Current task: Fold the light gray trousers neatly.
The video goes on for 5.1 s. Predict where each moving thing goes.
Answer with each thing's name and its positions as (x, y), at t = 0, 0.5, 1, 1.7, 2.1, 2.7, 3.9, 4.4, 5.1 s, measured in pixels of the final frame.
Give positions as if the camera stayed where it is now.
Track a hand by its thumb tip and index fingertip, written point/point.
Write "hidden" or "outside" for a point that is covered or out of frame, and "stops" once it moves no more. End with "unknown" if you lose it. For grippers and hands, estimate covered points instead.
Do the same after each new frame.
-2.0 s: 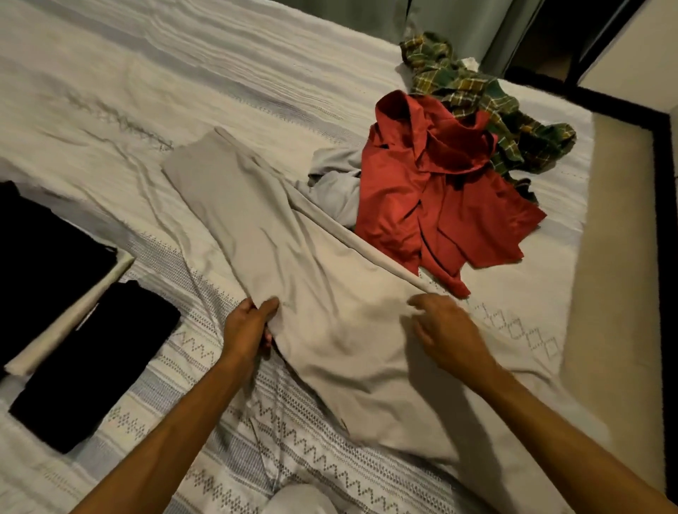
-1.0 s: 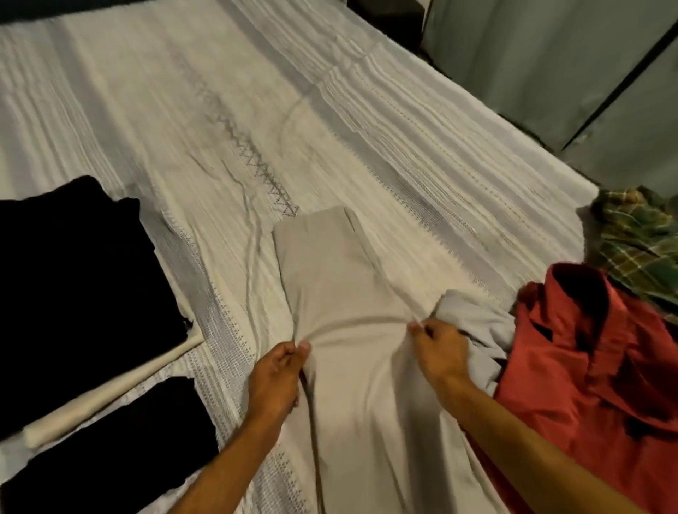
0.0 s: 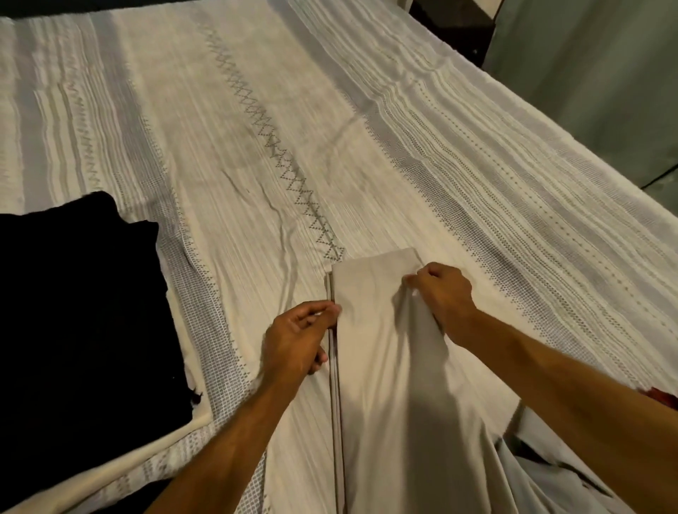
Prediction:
light gray trousers: (403, 424) (406, 428) (404, 435) (404, 462) (411, 491) outside outside outside outside
left hand: (338, 303)/(333, 301) (351, 272)/(346, 305) (337, 260)/(323, 271) (334, 268)/(326, 266) (334, 290)/(326, 274) outside outside outside outside
right hand: (409, 277)/(413, 282) (395, 260)/(406, 268) (387, 250)/(399, 250) (384, 257)/(388, 251) (391, 266)/(391, 248) outside outside outside outside

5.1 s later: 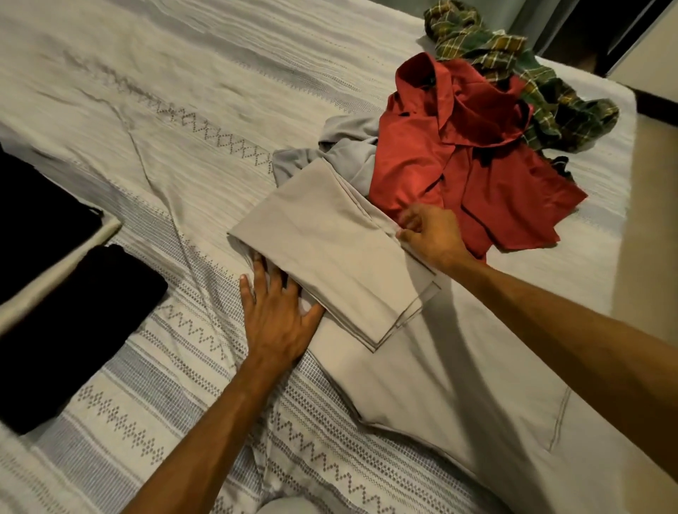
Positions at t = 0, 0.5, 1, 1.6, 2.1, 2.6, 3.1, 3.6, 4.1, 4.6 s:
light gray trousers: (408, 334) (406, 347) (412, 362) (419, 334) (423, 335) (415, 319) (414, 318) (420, 328) (345, 302) (341, 313)
left hand: (324, 294)/(290, 254) (318, 313)/(289, 292) (315, 314)/(282, 303) (314, 326)/(307, 336) (252, 253)/(233, 246) (235, 248)/(220, 240) (231, 246)/(220, 240) (288, 216)/(264, 229) (157, 206)/(132, 216) (166, 132)/(161, 146)
right hand: (403, 232)/(402, 227) (391, 275)/(414, 271) (404, 311)/(407, 313) (414, 332)/(413, 338) (430, 345)/(440, 346) (406, 322)/(413, 331) (408, 328)/(409, 343) (423, 332)/(450, 323) (309, 330)/(331, 293) (281, 363)/(303, 311)

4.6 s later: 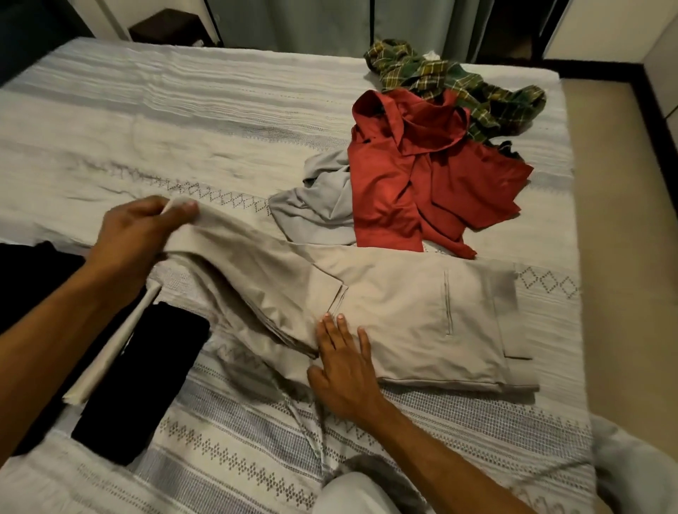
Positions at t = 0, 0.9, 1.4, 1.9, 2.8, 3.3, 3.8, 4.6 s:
light gray trousers: (350, 307) (338, 306) (332, 304) (337, 299) (334, 300) (335, 303) (336, 308) (337, 310)
left hand: (196, 206)/(193, 216) (146, 297)/(138, 309) (195, 342)/(147, 306) (129, 334)/(129, 323) (117, 324)/(130, 320) (125, 329)/(131, 328) (124, 331)/(130, 326) (128, 331)/(137, 328)
right hand: (313, 361)/(321, 317) (299, 316)/(317, 307) (289, 303)/(290, 307) (288, 300)/(289, 305) (281, 301)/(285, 311) (275, 305)/(286, 312) (274, 312)/(283, 314) (294, 299)/(296, 312)

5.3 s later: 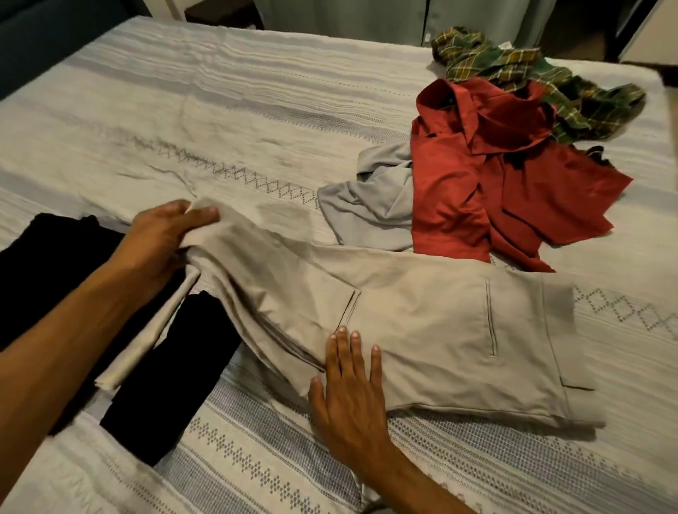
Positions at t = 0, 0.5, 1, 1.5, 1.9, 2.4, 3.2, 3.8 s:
light gray trousers: (387, 323) (552, 334) (545, 325) (465, 333) (486, 344) (491, 345) (494, 415) (496, 400)
left hand: (217, 214)/(215, 214) (527, 252)/(516, 258) (461, 305)/(450, 296) (359, 292)/(354, 319) (385, 312)/(363, 313) (407, 326)/(394, 321) (367, 421)/(393, 398) (473, 344)/(446, 289)

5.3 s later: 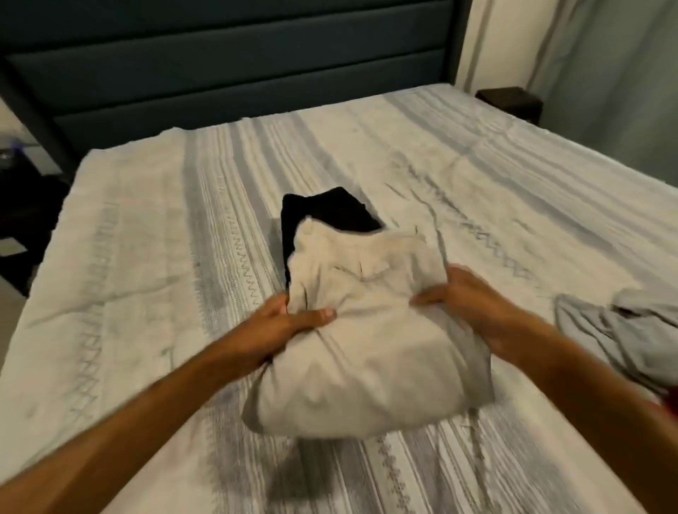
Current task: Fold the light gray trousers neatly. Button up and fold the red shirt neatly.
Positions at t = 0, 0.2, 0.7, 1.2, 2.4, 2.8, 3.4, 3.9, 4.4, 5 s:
light gray trousers: (366, 329) (338, 243) (333, 248) (348, 273) stops
red shirt: (672, 401) (672, 401) (672, 401) (672, 401) outside outside outside outside outside outside
crumpled blue-gray garment: (625, 334) (625, 334) (625, 334) (625, 334) (647, 353) (632, 353) (611, 353) (662, 336) stops
left hand: (334, 317)/(333, 297) (311, 238)/(306, 233) (306, 267)/(289, 264) (573, 414)/(533, 356) outside/(608, 356) unknown
right hand: (409, 302)/(402, 274) (372, 222)/(373, 220) (380, 261)/(389, 250) (632, 427)/(634, 402) outside outside outside outside outside outside

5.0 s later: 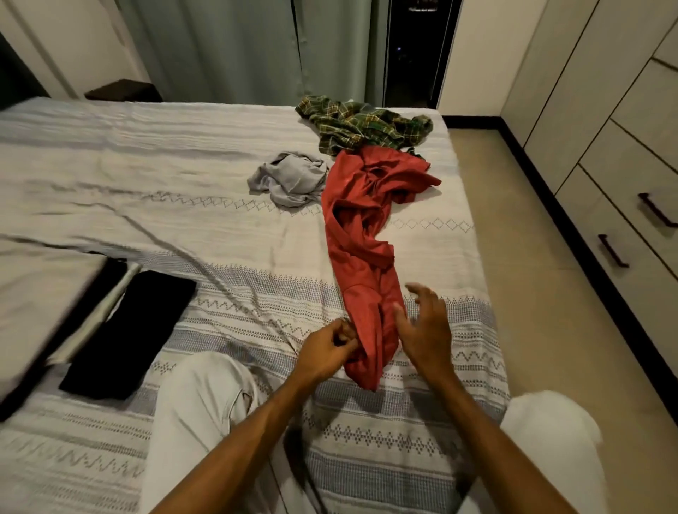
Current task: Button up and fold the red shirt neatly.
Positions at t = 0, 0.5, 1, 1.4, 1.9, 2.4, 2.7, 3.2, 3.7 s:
red shirt: (362, 249) (360, 250) (360, 268) (350, 171) (423, 168) (448, 64) (442, 96) (381, 228) (368, 221)
left hand: (360, 337)/(353, 345) (313, 286)/(305, 293) (324, 201)/(325, 210) (295, 82)/(299, 31) outside outside unknown
right hand: (396, 306)/(406, 288) (327, 292)/(332, 296) (343, 241)/(347, 198) (400, 51)/(387, 59) outside outside unknown

